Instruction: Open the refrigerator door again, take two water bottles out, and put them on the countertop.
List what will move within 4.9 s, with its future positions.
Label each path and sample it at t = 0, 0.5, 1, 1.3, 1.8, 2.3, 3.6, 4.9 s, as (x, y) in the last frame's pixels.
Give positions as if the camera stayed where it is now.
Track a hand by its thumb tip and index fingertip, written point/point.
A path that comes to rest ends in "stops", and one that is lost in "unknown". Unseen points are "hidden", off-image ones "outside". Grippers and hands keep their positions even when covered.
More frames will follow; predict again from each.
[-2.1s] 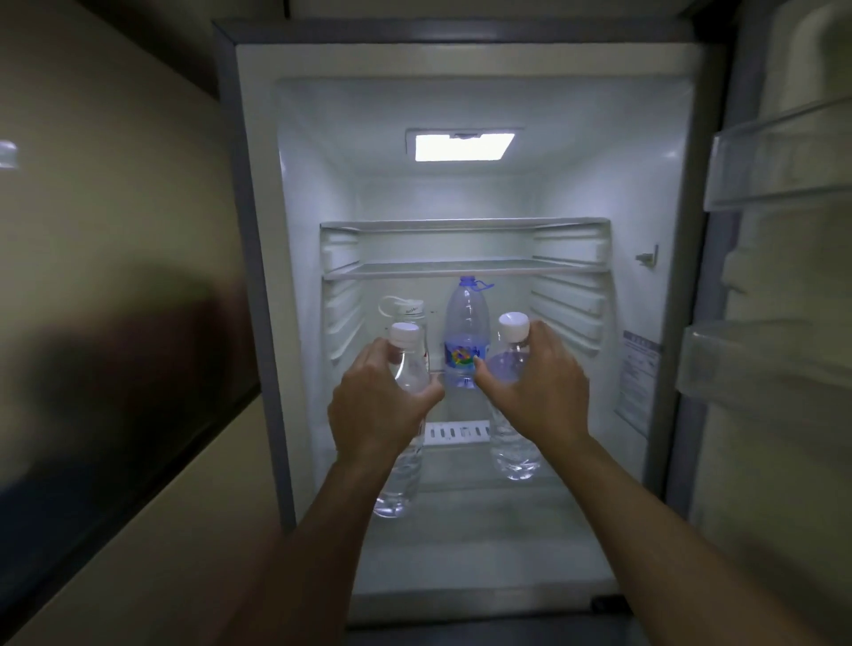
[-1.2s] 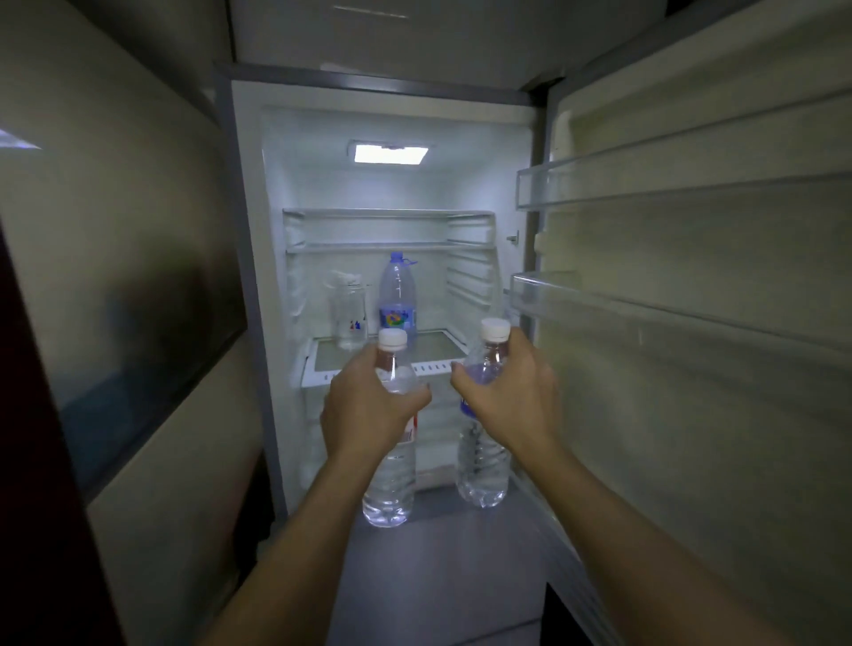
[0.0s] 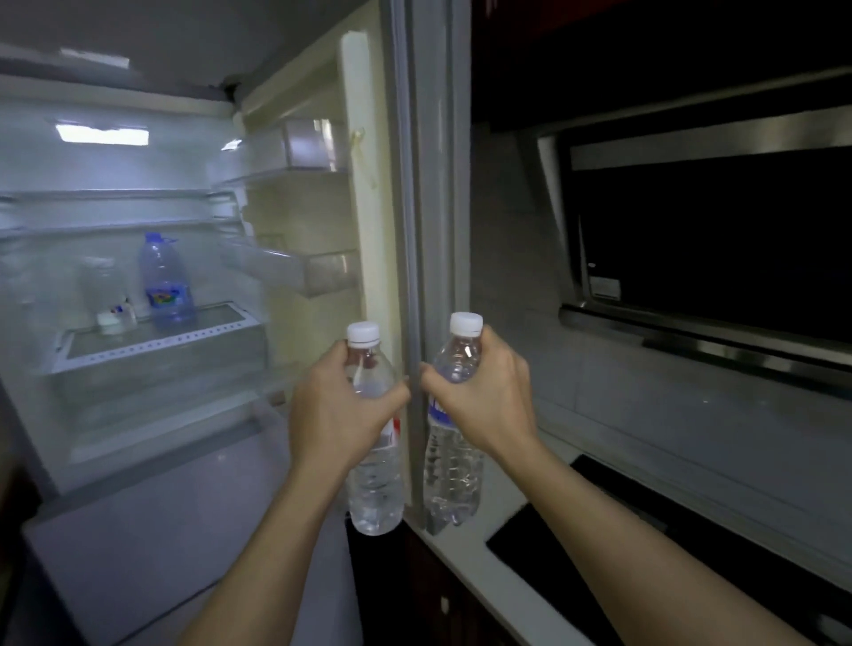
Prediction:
white-capped water bottle with red label: (373, 433) (714, 469) outside outside hidden hidden hidden hidden
white-capped water bottle with blue label: (455, 424) outside outside hidden hidden hidden hidden hidden
left hand: (408, 383)/(375, 371) (733, 420)/(679, 398) outside outside unknown
right hand: (423, 370)/(451, 360) (754, 421)/(799, 415) outside unknown

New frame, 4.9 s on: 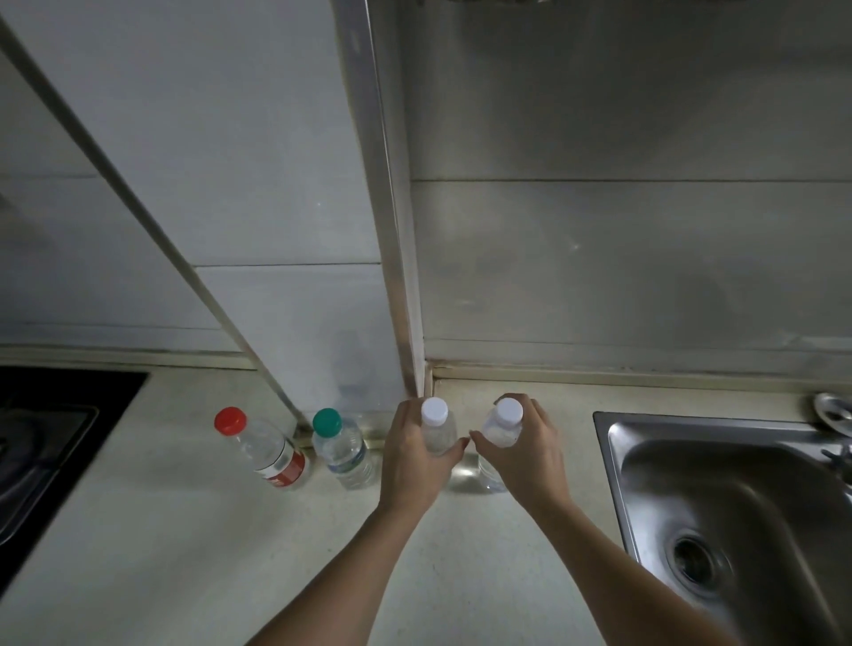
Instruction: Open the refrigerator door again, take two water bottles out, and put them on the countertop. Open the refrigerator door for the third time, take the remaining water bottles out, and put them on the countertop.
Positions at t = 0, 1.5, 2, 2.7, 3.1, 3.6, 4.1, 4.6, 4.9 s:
white-capped water bottle with red label: (438, 444) (355, 529) (355, 529) hidden hidden hidden hidden hidden hidden
white-capped water bottle with blue label: (498, 446) (451, 541) (451, 541) hidden hidden hidden hidden hidden hidden
left hand: (469, 447)/(433, 412) outside/(21, 98) outside unknown
right hand: (472, 444)/(497, 413) outside/(192, 98) outside unknown

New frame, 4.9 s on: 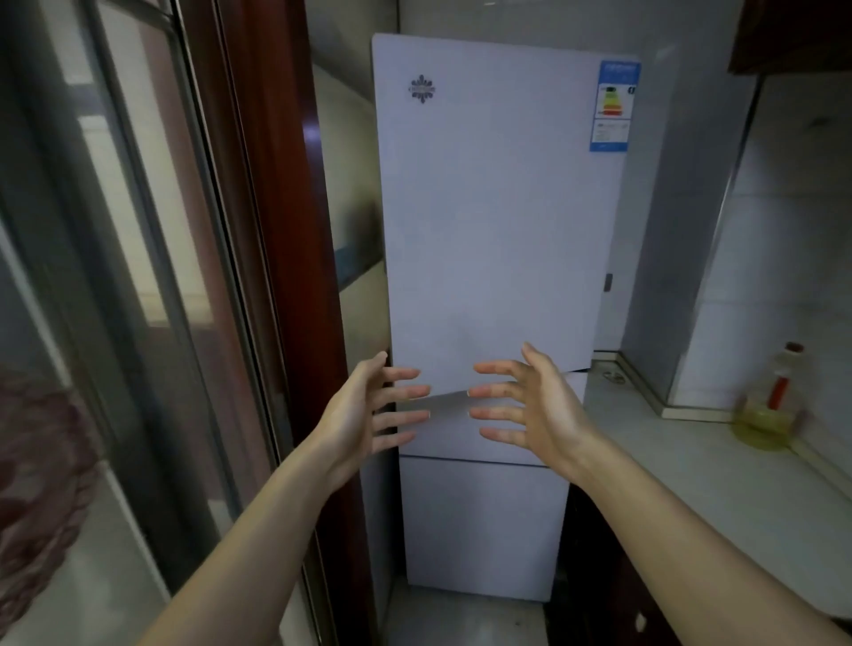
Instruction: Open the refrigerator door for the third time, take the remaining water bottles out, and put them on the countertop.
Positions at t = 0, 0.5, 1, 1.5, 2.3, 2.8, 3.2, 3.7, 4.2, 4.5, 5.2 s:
white upper refrigerator door: (499, 220) (499, 220) (499, 220) (498, 219) (534, 224) (603, 245) (649, 221) stops
left hand: (383, 356)/(413, 373) (386, 311)/(389, 316) (401, 309)/(370, 264) (412, 308)/(373, 262) (413, 346)/(400, 298) (386, 348)/(377, 312) (430, 329)/(424, 295) (445, 301)/(438, 277) (466, 263)/(452, 245) (469, 253)/(452, 237) (477, 230)/(451, 222)
right hand: (523, 346)/(478, 371) (479, 309)/(459, 327) (431, 314)/(442, 293) (444, 328)/(449, 291) (419, 356)/(408, 318) (453, 388)/(443, 349) (462, 349)/(463, 326) (458, 297)/(467, 281) (481, 258)/(496, 244) (482, 246)/(497, 236) (489, 230)/(513, 224)

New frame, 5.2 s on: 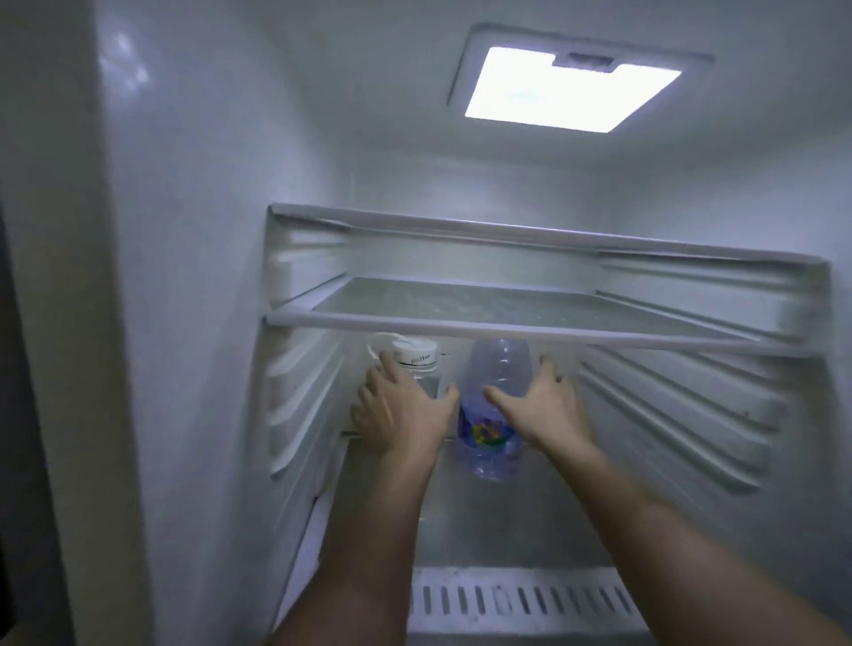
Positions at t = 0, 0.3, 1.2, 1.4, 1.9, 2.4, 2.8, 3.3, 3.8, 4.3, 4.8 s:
wide clear bottle with white loop lid: (415, 397) (414, 399) (425, 425) (436, 446) (463, 538) outside outside hidden hidden hidden hidden
large bluish bottle with blue cap and handle: (494, 406) (493, 408) (528, 426) (552, 441) (612, 536) outside hidden hidden hidden hidden hidden
left hand: (454, 386)/(381, 355) (447, 376)/(393, 361) (464, 397)/(406, 373) (482, 413)/(417, 387) (530, 477)/(444, 441) outside/(398, 589) outside unknown
right hand: (486, 389)/(541, 373) (469, 360)/(532, 352) (504, 374)/(557, 361) (519, 391)/(575, 374) (554, 456)/(625, 424) (558, 587)/(664, 486) outside unknown

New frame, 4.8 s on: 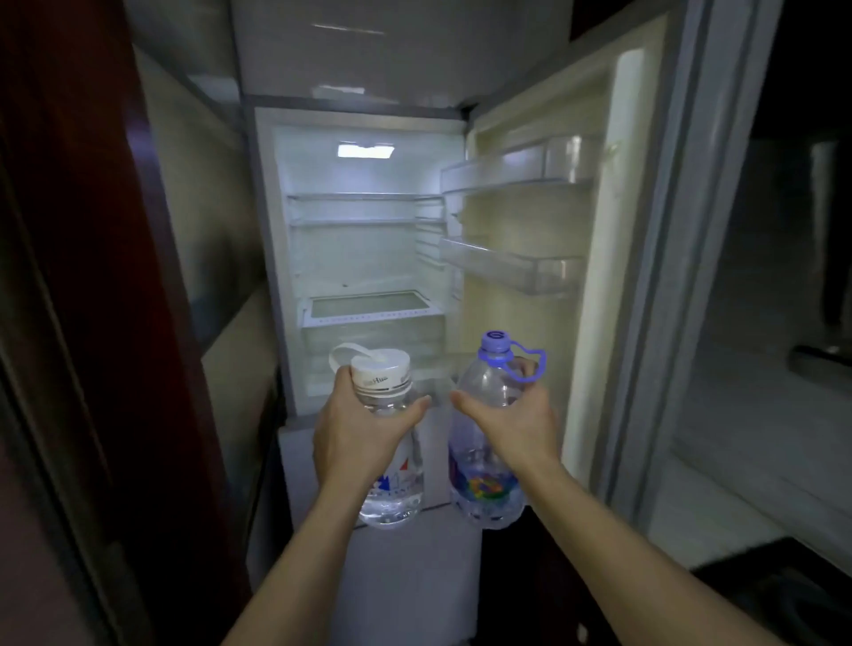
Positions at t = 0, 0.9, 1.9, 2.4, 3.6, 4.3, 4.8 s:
wide clear bottle with white loop lid: (387, 438) outside hidden hidden hidden hidden hidden
left hand: (431, 401)/(380, 382) outside unknown
right hand: (450, 398)/(494, 368) outside unknown

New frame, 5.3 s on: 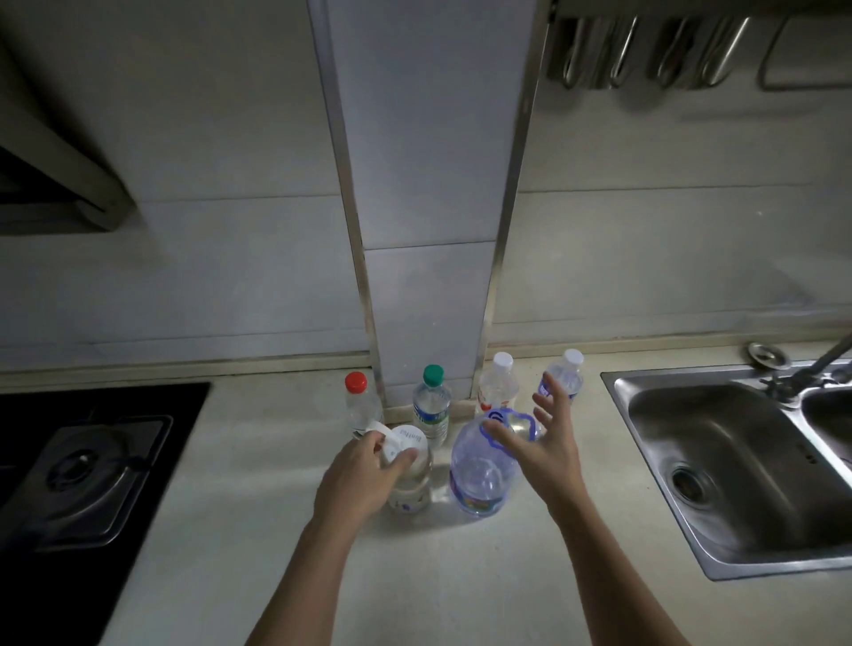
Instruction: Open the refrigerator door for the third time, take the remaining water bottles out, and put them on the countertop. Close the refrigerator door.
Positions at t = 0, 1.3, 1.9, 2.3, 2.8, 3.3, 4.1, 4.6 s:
left hand: (415, 450)/(392, 448) outside unknown
right hand: (483, 429)/(540, 375) (247, 116)/(183, 182) outside unknown

